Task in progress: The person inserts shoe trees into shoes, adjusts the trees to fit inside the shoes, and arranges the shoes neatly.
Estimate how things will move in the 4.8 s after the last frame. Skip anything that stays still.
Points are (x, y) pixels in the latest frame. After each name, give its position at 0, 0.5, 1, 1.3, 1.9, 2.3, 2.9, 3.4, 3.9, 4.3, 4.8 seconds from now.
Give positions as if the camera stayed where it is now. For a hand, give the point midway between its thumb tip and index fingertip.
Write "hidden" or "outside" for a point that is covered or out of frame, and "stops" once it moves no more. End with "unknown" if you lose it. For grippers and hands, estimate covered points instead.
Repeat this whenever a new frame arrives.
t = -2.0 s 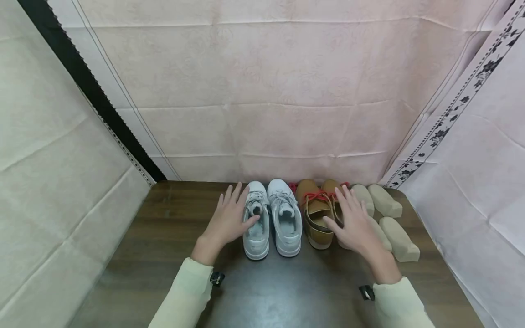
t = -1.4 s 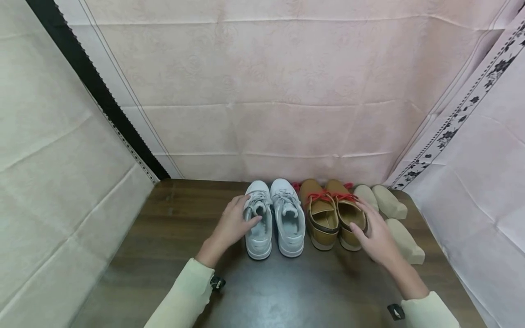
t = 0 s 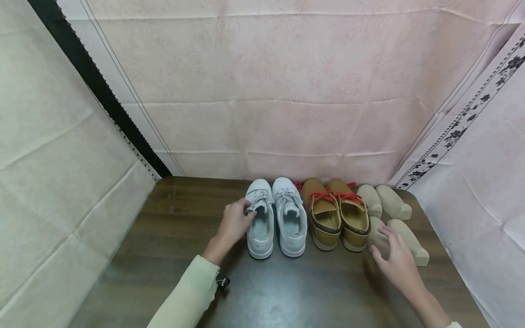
beige foam shoe tree: (379, 234) (379, 234) (380, 237) (381, 237) (382, 237) (388, 229) (390, 218) (371, 212) (345, 210) (323, 214) (303, 225)
right hand: (375, 238) (381, 242) (387, 247) (389, 248) (392, 246) (400, 239) (405, 227) (386, 221) (359, 216) (337, 216) (315, 224)

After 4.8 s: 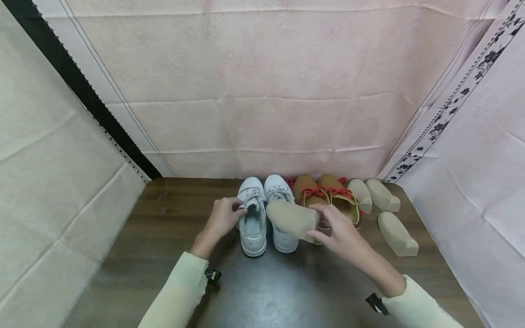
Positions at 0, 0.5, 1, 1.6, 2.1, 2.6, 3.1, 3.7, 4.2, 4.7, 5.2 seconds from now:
beige foam shoe tree: (293, 220) (280, 226) (270, 229) (264, 226) (257, 224) (255, 222) stops
right hand: (307, 220) (294, 225) (280, 225) (271, 222) (263, 224) (259, 224) (255, 217) (253, 216) (250, 210) stops

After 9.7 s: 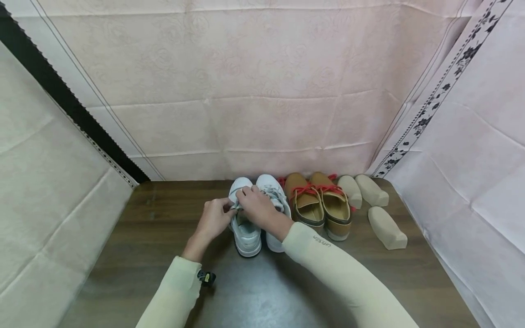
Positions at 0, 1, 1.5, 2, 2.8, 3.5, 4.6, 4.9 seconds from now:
left hand: (235, 209) (232, 207) (235, 199) (253, 199) (270, 199) (269, 205) stops
right hand: (239, 205) (252, 208) (275, 205) (296, 209) (337, 206) (377, 213) (395, 237) (396, 238)

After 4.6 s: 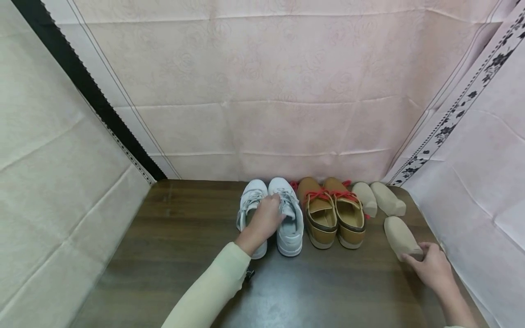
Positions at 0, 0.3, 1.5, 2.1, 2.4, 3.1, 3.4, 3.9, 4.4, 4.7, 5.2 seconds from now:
beige foam shoe tree: (402, 238) (403, 239) (402, 238) (405, 230) (402, 223) (375, 213) (360, 214) (339, 220) (320, 221) (312, 223) (304, 226)
right hand: (411, 248) (413, 249) (412, 250) (417, 243) (420, 235) (392, 223) (379, 223) (358, 223) (340, 218) (331, 218) (318, 222)

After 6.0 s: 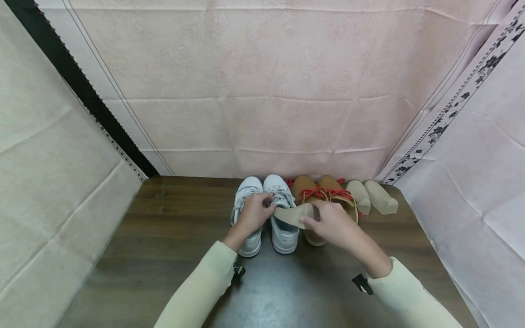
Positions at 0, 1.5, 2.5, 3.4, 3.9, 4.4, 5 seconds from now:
beige foam shoe tree: (294, 216) (283, 215) stops
right hand: (304, 211) (284, 215) (280, 211) (278, 212) (280, 208) stops

